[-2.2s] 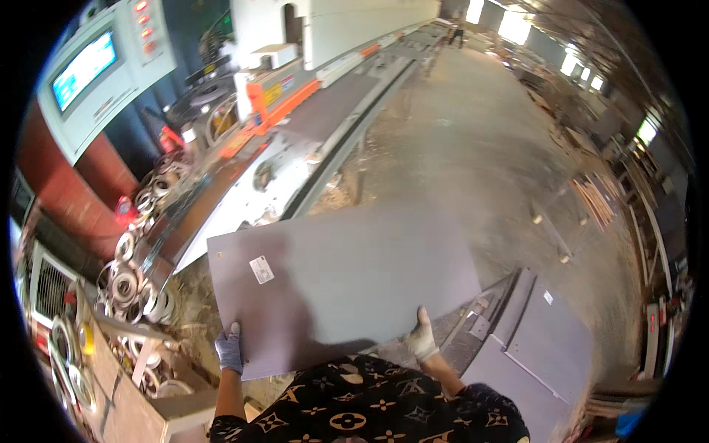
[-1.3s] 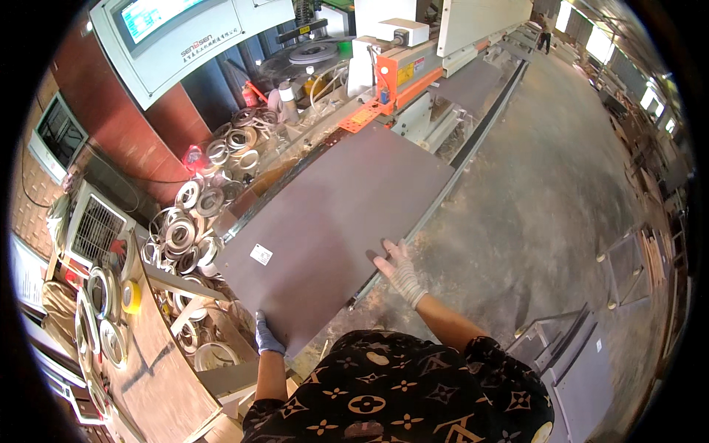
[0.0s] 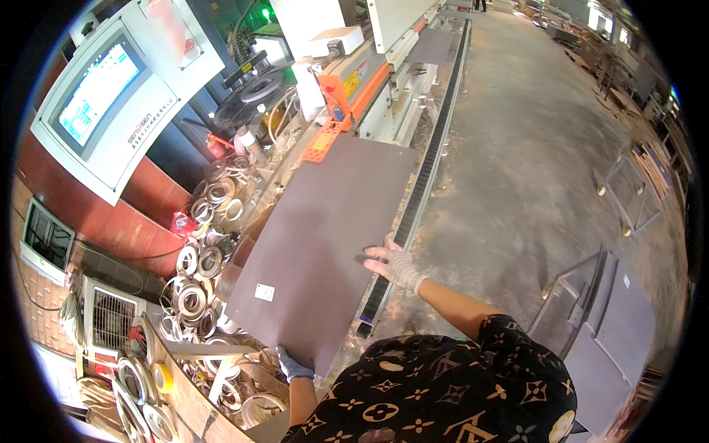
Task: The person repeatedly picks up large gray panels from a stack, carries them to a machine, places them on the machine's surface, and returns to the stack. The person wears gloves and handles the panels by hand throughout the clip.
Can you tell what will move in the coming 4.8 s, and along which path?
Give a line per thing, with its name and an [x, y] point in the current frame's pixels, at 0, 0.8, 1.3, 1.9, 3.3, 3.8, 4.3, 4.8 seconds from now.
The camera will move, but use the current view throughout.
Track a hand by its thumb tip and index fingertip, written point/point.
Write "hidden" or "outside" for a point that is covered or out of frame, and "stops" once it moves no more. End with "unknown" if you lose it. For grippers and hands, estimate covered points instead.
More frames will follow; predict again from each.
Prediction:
large gray panel with white label: [323, 246] [322, 237] [361, 208] [422, 170] [429, 93] stops
large gray panel with white label: [624, 312] [624, 312] [624, 312] [627, 329] [544, 286] [390, 285] [331, 258] [328, 241]
left hand: [278, 343]/[290, 335] [284, 332]/[297, 322] [298, 278]/[312, 272] [354, 264]/[347, 255] [459, 304]/[454, 306] [319, 356]/[326, 354] [300, 326]/[314, 317] [304, 315]/[316, 305]
right hand: [365, 266]/[368, 252] [369, 250]/[371, 241] [415, 244]/[416, 232] [584, 341]/[581, 343] [558, 340]/[544, 336] [443, 264]/[430, 268] [380, 288]/[379, 267] [375, 286]/[376, 268]

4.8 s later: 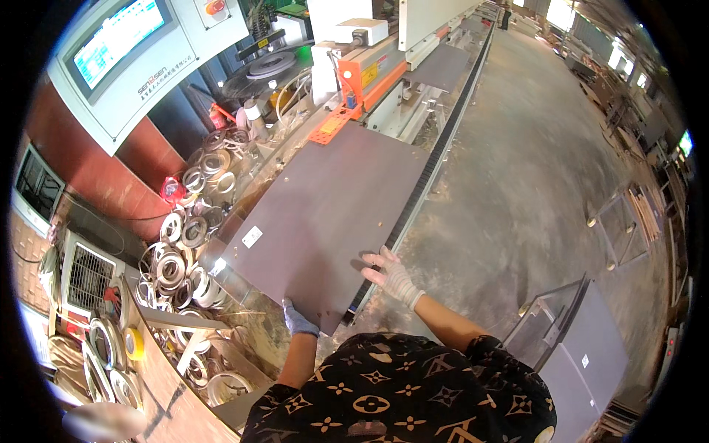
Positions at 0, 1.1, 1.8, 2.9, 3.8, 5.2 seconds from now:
large gray panel with white label: [327, 221] [365, 201] [405, 187] [443, 64] stops
large gray panel with white label: [593, 338] [593, 338] [593, 338] [596, 344] [547, 321] [320, 246]
left hand: [286, 296]/[299, 288] [293, 283]/[305, 276] [305, 229]/[313, 226] [397, 306]/[396, 296] [474, 283]/[465, 285] [270, 331]/[284, 322]
right hand: [363, 275]/[366, 257] [364, 255]/[368, 245] [467, 311]/[468, 304] [556, 344]/[547, 336] [548, 378]/[541, 367] [376, 244]/[378, 236]

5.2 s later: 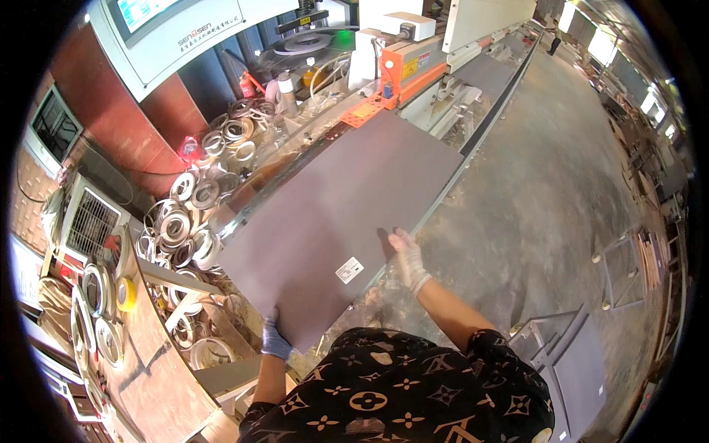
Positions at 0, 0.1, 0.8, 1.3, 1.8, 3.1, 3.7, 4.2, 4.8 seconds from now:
large gray panel with white label: [338, 225] [336, 221] [341, 205] [367, 196] [396, 179] [461, 113] stops
large gray panel with white label: [541, 426] [541, 426] [541, 426] [541, 426] [541, 426] [524, 348] [389, 280] [329, 241] [329, 213]
left hand: [268, 303]/[284, 296] [273, 307]/[287, 301] [263, 289]/[279, 284] [274, 268]/[286, 266] [313, 232]/[318, 235] [454, 300]/[451, 295] [285, 347]/[288, 340] [268, 324]/[280, 316] [260, 297]/[274, 292]
right hand: [390, 234]/[393, 227] [388, 235]/[391, 228] [373, 215]/[373, 214] [376, 200]/[376, 203] [479, 365]/[478, 368] [500, 411]/[497, 399] [453, 290]/[438, 286] [395, 257]/[390, 244] [388, 229]/[375, 222]

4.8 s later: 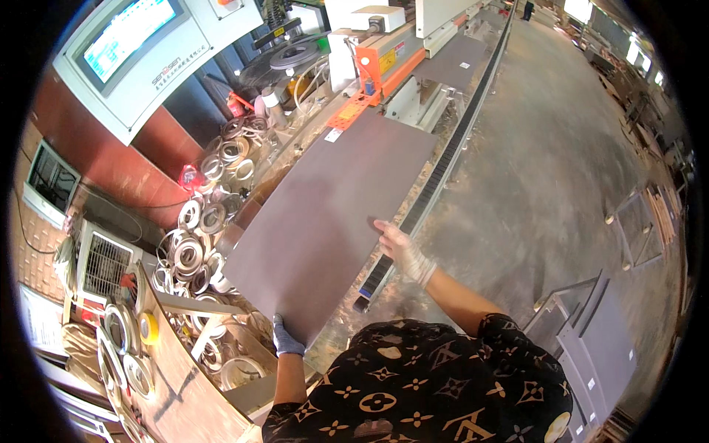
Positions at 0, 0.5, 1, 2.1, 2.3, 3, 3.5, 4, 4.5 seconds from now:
large gray panel with white label: [327, 221] [329, 218] [348, 197] [399, 139] [426, 129] [455, 79] stops
large gray panel with white label: [609, 330] [609, 330] [609, 330] [614, 340] [614, 355] [590, 347] [557, 317] [424, 266] [326, 239]
left hand: [277, 312]/[290, 305] [276, 312]/[289, 304] [287, 284]/[298, 282] [405, 245]/[389, 231] [433, 239]/[420, 222] [515, 313]/[509, 306] [487, 275]/[479, 274] [314, 327]/[321, 329] [264, 323]/[279, 316]
right hand: [388, 228]/[376, 222] [388, 224]/[373, 220] [392, 199]/[382, 196] [577, 334]/[587, 333] [573, 366]/[580, 363] [538, 361]/[529, 356] [550, 374]/[539, 363] [493, 269]/[476, 267] [399, 213]/[387, 212]

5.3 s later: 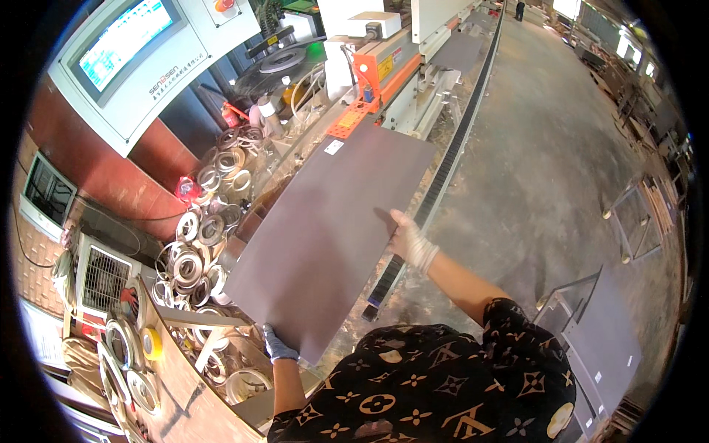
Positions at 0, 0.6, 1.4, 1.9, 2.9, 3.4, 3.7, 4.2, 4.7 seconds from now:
large gray panel with white label: [329, 233] [346, 202] [422, 178] [430, 141] stops
large gray panel with white label: hidden hidden outside outside [391, 359] [321, 303] [331, 270] [337, 239] [338, 228]
left hand: [267, 322]/[279, 315] [283, 285]/[294, 280] [420, 248]/[412, 227] [451, 410]/[451, 397] [295, 352]/[293, 339] [278, 365]/[284, 357] [279, 343]/[289, 335] [270, 321]/[281, 315] [270, 319]/[281, 314]
right hand: [394, 209]/[377, 211] [404, 177]/[390, 182] outside outside [481, 347]/[469, 338] [411, 265]/[400, 260] [405, 254]/[391, 249] [401, 232]/[386, 229] [402, 228]/[386, 227]

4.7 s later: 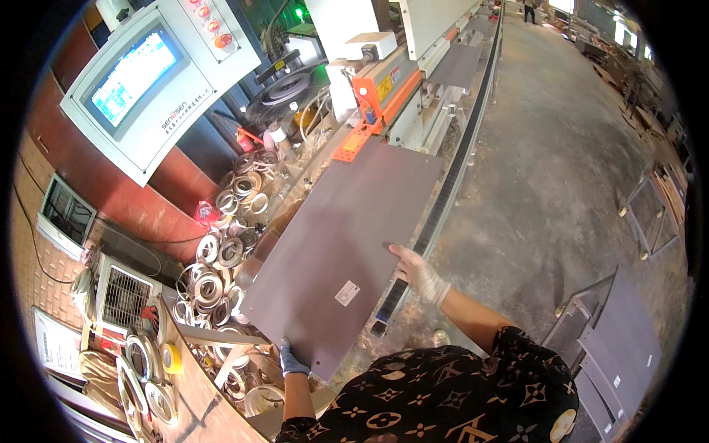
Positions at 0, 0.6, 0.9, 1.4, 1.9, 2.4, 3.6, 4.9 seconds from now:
large gray panel with white label: [341, 249] [353, 227] [363, 207] [406, 177] [520, 123] stops
large gray panel with white label: [623, 332] [623, 332] [623, 332] [625, 342] [631, 333] [628, 331] [624, 335] [318, 307]
left hand: [284, 336]/[295, 331] [300, 302]/[311, 297] [310, 270]/[321, 268] [409, 265]/[400, 252] [568, 294]/[566, 286] [600, 287]/[594, 292] [564, 278]/[562, 285] [252, 385]/[262, 375]
right hand: [403, 247]/[390, 246] [414, 215]/[400, 217] [458, 264]/[451, 258] [585, 317]/[586, 318] [577, 359]/[584, 355] [569, 364]/[574, 362] [593, 368]/[584, 360] [391, 275]/[381, 271]

